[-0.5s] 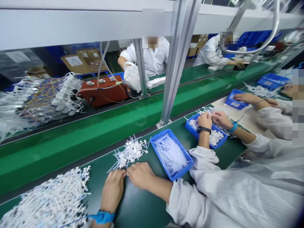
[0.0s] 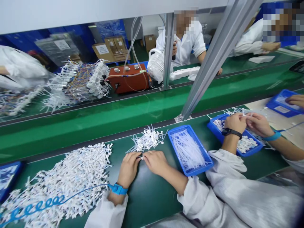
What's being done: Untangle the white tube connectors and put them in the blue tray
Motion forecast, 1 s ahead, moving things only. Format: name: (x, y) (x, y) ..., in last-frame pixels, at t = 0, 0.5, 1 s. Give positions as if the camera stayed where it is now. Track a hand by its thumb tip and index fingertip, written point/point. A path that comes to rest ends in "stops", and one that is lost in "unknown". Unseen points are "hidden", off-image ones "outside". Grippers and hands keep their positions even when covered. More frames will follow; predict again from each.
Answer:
left hand: (139, 159)/(142, 154) (136, 159)/(134, 156) (140, 165)/(142, 159)

